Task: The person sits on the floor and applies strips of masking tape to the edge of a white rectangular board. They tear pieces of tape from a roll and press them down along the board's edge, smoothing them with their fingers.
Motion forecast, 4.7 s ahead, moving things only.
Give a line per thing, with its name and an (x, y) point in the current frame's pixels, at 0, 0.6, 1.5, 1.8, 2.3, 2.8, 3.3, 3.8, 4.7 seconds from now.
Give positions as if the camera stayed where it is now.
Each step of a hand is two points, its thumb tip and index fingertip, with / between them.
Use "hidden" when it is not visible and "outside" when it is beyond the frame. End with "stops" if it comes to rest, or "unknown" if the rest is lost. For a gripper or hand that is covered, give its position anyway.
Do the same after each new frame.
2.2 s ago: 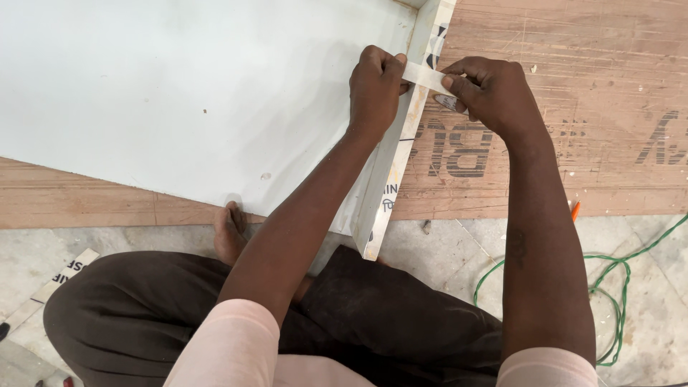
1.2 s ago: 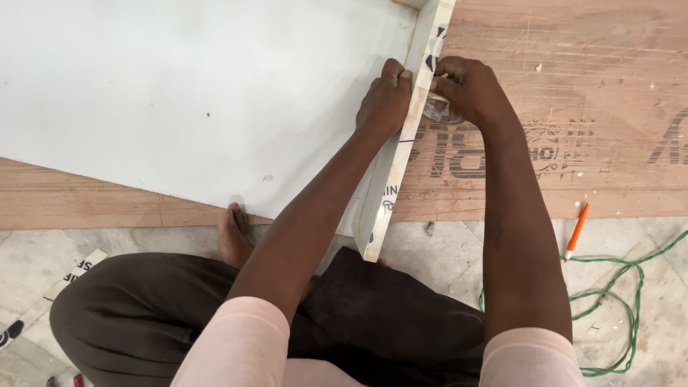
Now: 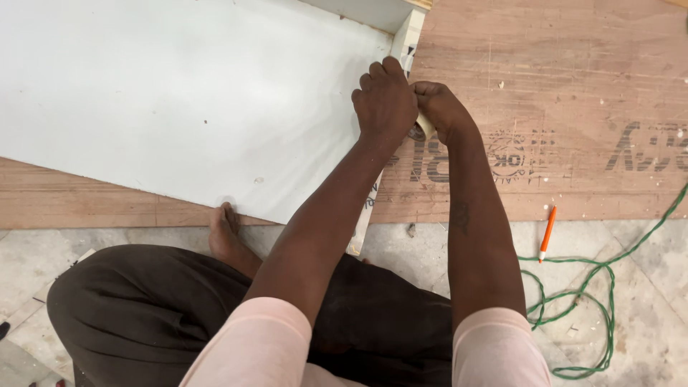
masking tape roll: (424, 124) (421, 130) (416, 127) (427, 133) (407, 156) (431, 139) (426, 127) (419, 124) (417, 124)
left hand: (404, 91)/(390, 76) (403, 83)/(394, 72) (390, 94)/(395, 105) (373, 105)/(369, 120) (399, 143)/(389, 139) (389, 102)/(375, 114) (373, 96)/(365, 110) (369, 96)/(364, 111) (367, 93)/(364, 109)
right hand: (407, 96)/(402, 100) (409, 90)/(402, 94) (415, 124)/(426, 107) (422, 130)/(435, 106) (400, 160)/(397, 126) (410, 132)/(423, 110) (416, 112)/(418, 105) (409, 111)/(416, 106) (407, 109)/(415, 104)

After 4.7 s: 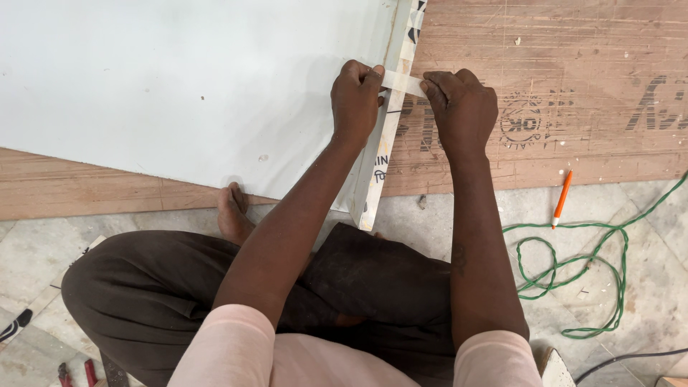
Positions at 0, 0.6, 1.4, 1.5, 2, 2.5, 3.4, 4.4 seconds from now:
masking tape roll: (433, 97) (428, 93) (416, 100) (415, 103) (432, 114) (427, 109) (446, 90) (426, 204)
left hand: (379, 66)/(377, 83) (377, 68)/(375, 84) (379, 62)/(373, 65) (387, 68)/(384, 72) (410, 82)/(395, 69) (402, 77)/(394, 64) (402, 72)/(400, 55) (372, 199)/(381, 174)
right hand: (423, 81)/(431, 76) (419, 80)/(426, 75) (408, 77)/(410, 76) (406, 77)/(409, 77) (411, 89)/(406, 91) (426, 75)/(422, 80) (447, 87)/(458, 63) (415, 204)/(444, 173)

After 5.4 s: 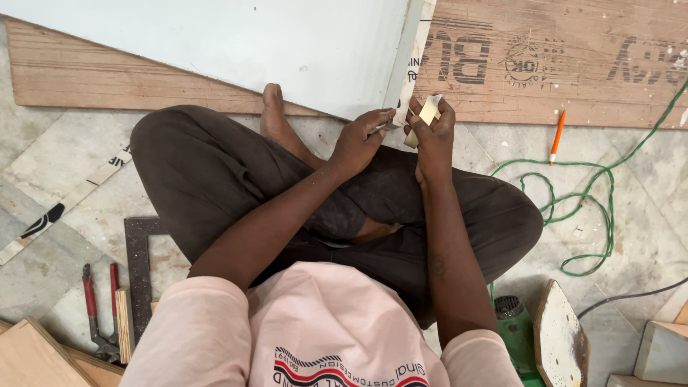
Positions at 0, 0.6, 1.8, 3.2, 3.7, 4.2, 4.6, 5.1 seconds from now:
left hand: (383, 132)/(393, 113) (382, 139)/(392, 115) (376, 138)/(382, 121) (379, 146)/(395, 116) (383, 136)/(385, 97) (383, 138)/(388, 102) (376, 130)/(376, 96) (387, 100)/(389, 54)
right hand: (414, 118)/(437, 97) (415, 117)/(436, 96) (415, 121)/(435, 107) (416, 125)/(432, 112) (414, 127)/(432, 111) (413, 127)/(432, 110) (418, 123)/(437, 112) (421, 119)/(442, 103)

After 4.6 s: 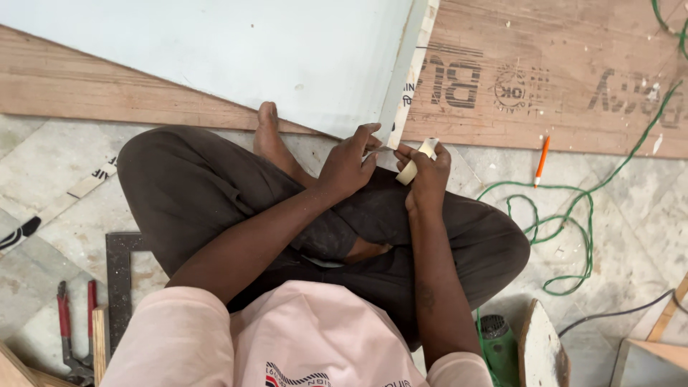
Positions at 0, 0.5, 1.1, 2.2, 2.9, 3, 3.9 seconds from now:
left hand: (376, 158)/(378, 124) (387, 127)/(392, 84) (378, 136)/(384, 94) (383, 179)/(386, 136) (379, 182)/(389, 156) (379, 179)/(384, 148) (384, 185)/(387, 175)

